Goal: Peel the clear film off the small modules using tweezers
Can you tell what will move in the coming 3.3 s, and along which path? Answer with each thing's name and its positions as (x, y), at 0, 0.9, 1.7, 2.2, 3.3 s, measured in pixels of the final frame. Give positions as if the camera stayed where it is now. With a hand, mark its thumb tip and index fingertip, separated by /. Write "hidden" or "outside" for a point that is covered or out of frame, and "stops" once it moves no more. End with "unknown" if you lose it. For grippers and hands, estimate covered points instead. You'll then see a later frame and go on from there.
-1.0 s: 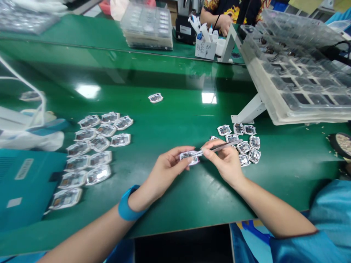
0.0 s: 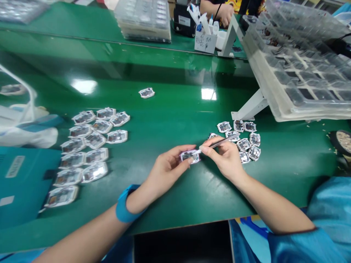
metal tweezers: (217, 143) (216, 153) (215, 143) (196, 165) (191, 163)
small white electronic module: (190, 156) (187, 154) (185, 149) (181, 149) (182, 146)
left hand: (194, 160)/(195, 148) (192, 150)/(192, 147) (182, 147)/(189, 141) (188, 146)/(186, 142) (193, 145)/(184, 140)
right hand: (199, 147)/(202, 147) (197, 153)/(198, 153) (207, 143)/(208, 142) (181, 175)/(183, 174) (179, 174)/(182, 168)

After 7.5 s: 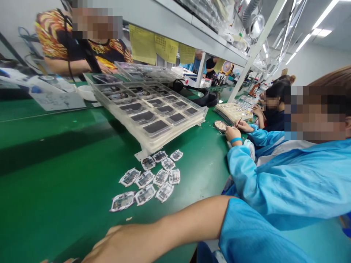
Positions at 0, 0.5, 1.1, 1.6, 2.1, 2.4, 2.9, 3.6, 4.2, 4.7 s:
metal tweezers: hidden hidden outside outside (98, 237) (101, 235) (98, 235) (100, 233) (98, 237) (97, 238)

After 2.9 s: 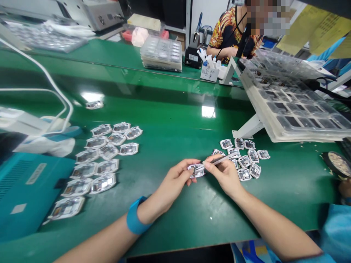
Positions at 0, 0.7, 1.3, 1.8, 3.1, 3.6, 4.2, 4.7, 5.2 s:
metal tweezers: (216, 161) (216, 161) (216, 162) (216, 163) (222, 179) (219, 166) (219, 164) (219, 165) (218, 168)
left hand: (197, 168)/(201, 164) (199, 172)/(202, 165) (198, 175)/(203, 166) (197, 169)/(201, 166) (199, 165)/(197, 169) (197, 166)/(198, 171) (197, 168)/(198, 171) (198, 169)/(199, 168) (196, 168)/(198, 168)
right hand: (204, 163)/(204, 164) (203, 164)/(204, 164) (203, 165)/(205, 165) (203, 164)/(204, 164) (202, 177)/(200, 178) (204, 169)/(204, 168) stops

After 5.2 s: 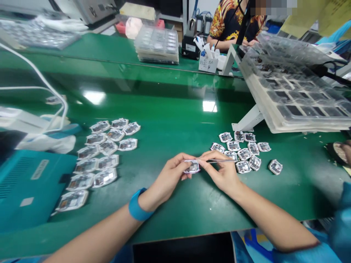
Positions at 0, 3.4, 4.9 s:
metal tweezers: (216, 161) (235, 130) (247, 130)
small white electronic module: (191, 167) (220, 131) (231, 125)
right hand: (200, 162)/(200, 162) (230, 126)/(222, 127) (240, 123)/(231, 121)

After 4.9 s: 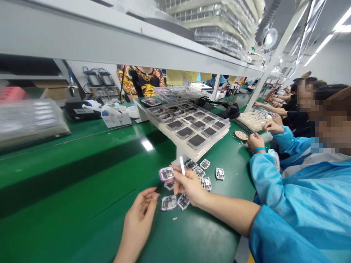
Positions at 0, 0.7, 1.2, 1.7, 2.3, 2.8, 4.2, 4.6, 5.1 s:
metal tweezers: (183, 168) (169, 178) outside outside outside outside (158, 229) (159, 243) (158, 224)
small white electronic module: (167, 174) (155, 209) outside hidden hidden hidden hidden hidden hidden
small white electronic module: (169, 203) (169, 203) (169, 203) (169, 203) (170, 200) (148, 228) outside outside outside
left hand: (158, 194)/(155, 190) (156, 199)/(153, 191) (151, 199)/(152, 192) (151, 200)/(152, 194) (176, 204)/(164, 191) (162, 227)/(147, 223) outside/(148, 253) outside/(147, 246) (134, 262)/(141, 248)
right hand: (172, 170)/(167, 167) (157, 194)/(145, 187) outside/(147, 2) outside/(106, 16) outside outside (141, 257)/(144, 248) outside (139, 254)/(147, 244)

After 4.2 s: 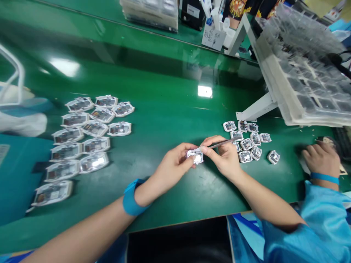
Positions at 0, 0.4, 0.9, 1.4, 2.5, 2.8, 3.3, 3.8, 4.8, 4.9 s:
metal tweezers: (218, 144) (217, 152) (220, 141) (221, 140) (221, 140) (221, 140) (220, 144) (221, 145) (221, 140) (221, 140)
left hand: (197, 158)/(199, 151) (200, 157)/(200, 147) (195, 148)/(197, 145) (200, 152)/(198, 145) (201, 154)/(198, 146) (200, 153)/(198, 146) (198, 147)/(196, 145) (192, 146)/(198, 146) (199, 154)/(202, 148) (200, 155)/(202, 147)
right hand: (201, 148)/(203, 146) (197, 154)/(200, 156) (203, 145)/(204, 145) (204, 145)/(205, 143) (204, 145)/(206, 144) (203, 145)/(205, 144) (201, 147)/(203, 147) (201, 149)/(203, 147) (203, 145)/(203, 145) (204, 145)/(204, 145)

